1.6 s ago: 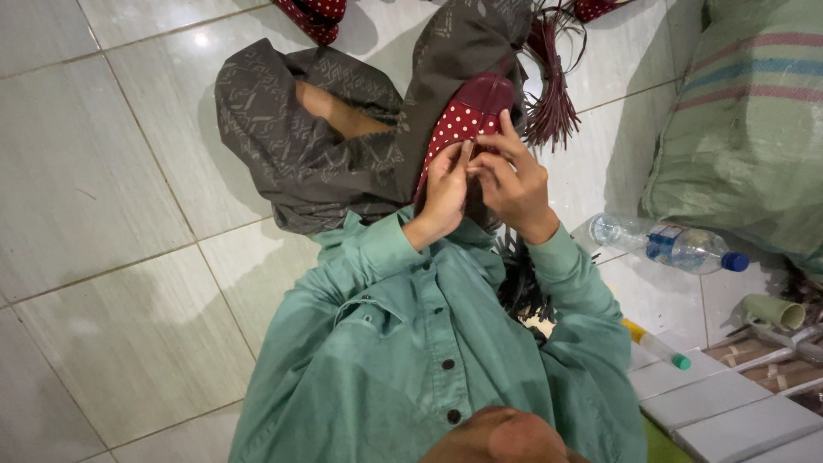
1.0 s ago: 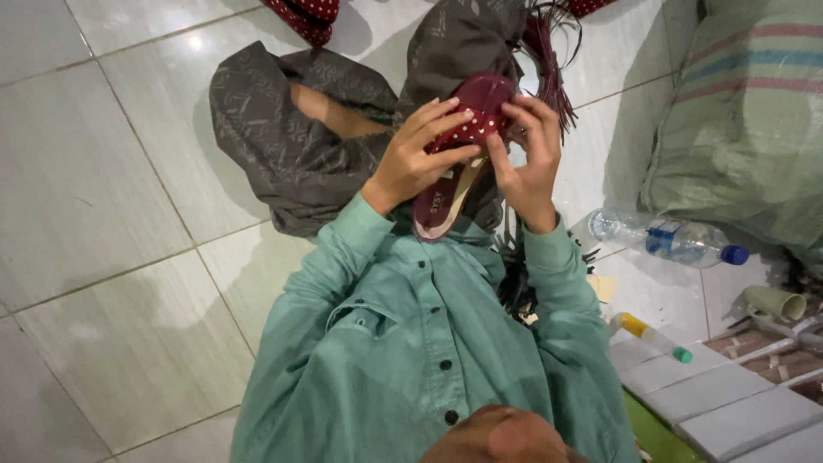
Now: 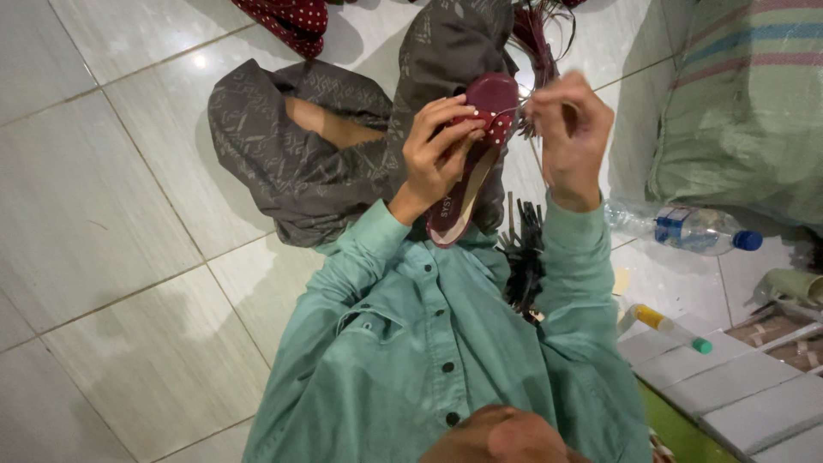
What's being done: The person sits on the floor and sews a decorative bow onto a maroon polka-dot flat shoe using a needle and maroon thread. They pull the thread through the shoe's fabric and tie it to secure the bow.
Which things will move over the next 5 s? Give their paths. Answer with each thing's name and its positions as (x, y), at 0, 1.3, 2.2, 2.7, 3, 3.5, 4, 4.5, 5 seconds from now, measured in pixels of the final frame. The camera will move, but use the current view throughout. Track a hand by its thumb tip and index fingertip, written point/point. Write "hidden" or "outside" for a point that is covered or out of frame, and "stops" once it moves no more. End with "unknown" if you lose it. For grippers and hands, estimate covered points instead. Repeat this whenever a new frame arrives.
thin maroon cord: (512, 109) (501, 186) (519, 157) (519, 141) (521, 152) (508, 157) (508, 150) (513, 156) (508, 177)
left hand: (482, 134)/(478, 122) (504, 119)/(505, 115) (501, 121)/(501, 119) (499, 122)/(503, 113) (498, 121)/(501, 116) (496, 123)/(498, 119) (491, 128)/(496, 120) stops
right hand: (539, 98)/(535, 100) (492, 245)/(502, 241) (474, 157)/(479, 154) (477, 146)/(488, 144) (480, 151)/(486, 158) (468, 154)/(472, 155) (478, 139)/(482, 143) (483, 161)/(502, 142) (507, 172)/(515, 152)

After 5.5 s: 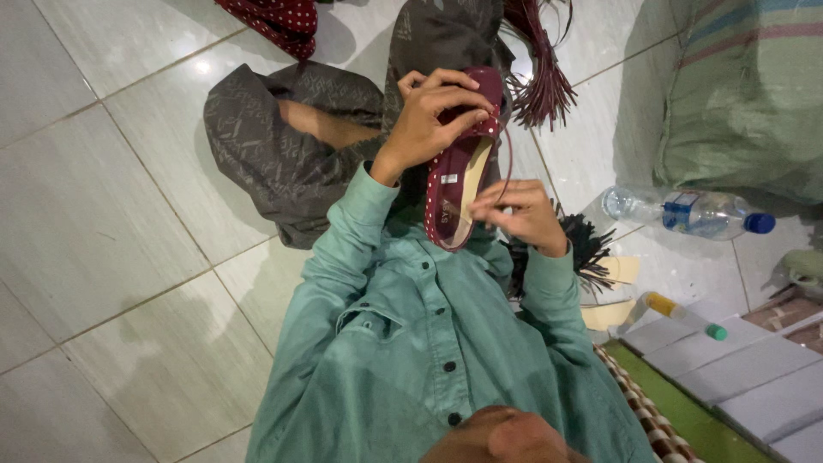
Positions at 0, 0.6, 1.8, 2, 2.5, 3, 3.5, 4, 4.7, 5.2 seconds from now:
thin maroon cord: (509, 165) (510, 146) (511, 173) (512, 170) (503, 180) (522, 148) (506, 144) (503, 146) (506, 131) (486, 148)
right hand: (474, 212)/(472, 203) (467, 155)/(470, 149) (485, 137)/(497, 124) (493, 146)/(494, 133) (497, 240)/(489, 232) (476, 170)/(486, 163) (467, 144)/(463, 134) (465, 146)/(463, 140) (468, 127)/(507, 107) (483, 136)/(493, 127)

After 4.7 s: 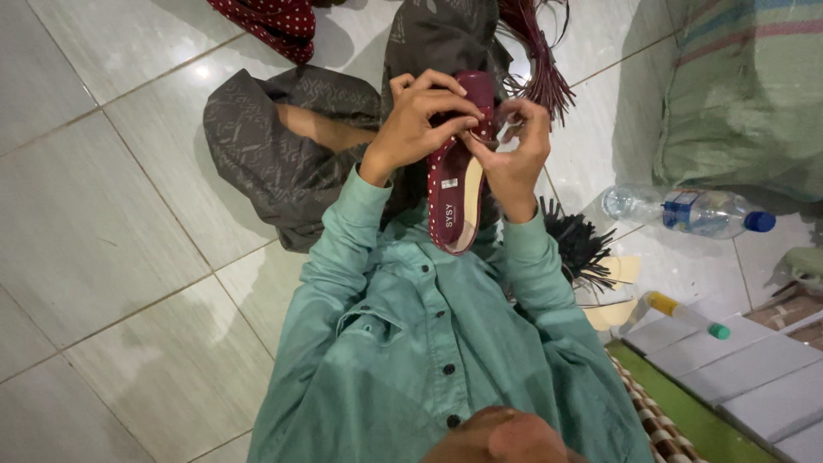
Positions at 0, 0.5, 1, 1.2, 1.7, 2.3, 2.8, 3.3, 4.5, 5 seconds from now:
thin maroon cord: (504, 131) (485, 149) (506, 159) (506, 164) (522, 152) (470, 146) (461, 134) (459, 133) (475, 152) (476, 159)
left hand: (472, 124)/(473, 115) (472, 123)/(473, 116) (470, 124)/(469, 114) (468, 123)/(465, 113) (465, 118)/(462, 109) (458, 146)/(453, 111) (452, 143)/(454, 127) (450, 138)/(450, 110) (455, 126)/(452, 118) (450, 120)/(443, 121)
right hand: (466, 128)/(504, 107) (481, 137)/(491, 128) (540, 185)/(542, 190) (553, 208)/(553, 214) (559, 165)/(572, 142) (477, 155)/(479, 140) (466, 145)/(466, 130) (465, 134)/(469, 125) (490, 163)/(493, 162) (494, 184)/(495, 185)

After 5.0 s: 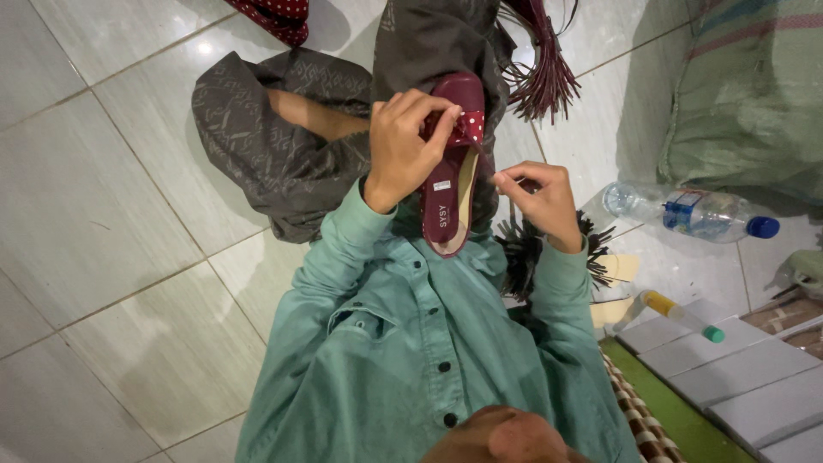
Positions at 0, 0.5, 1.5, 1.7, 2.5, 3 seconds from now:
thin maroon cord: (481, 153) (487, 159) (473, 133) (468, 131) (458, 123) (489, 134)
left hand: (458, 111)/(450, 112) (451, 107)/(444, 106) (467, 105)/(473, 72) (461, 110)/(457, 79) (448, 116)/(445, 105) (462, 138)/(466, 118)
right hand: (498, 179)/(499, 180) (513, 195)/(514, 191) (485, 162)/(489, 138) (471, 152)/(480, 123) (465, 135)/(470, 119) (506, 173)/(493, 164)

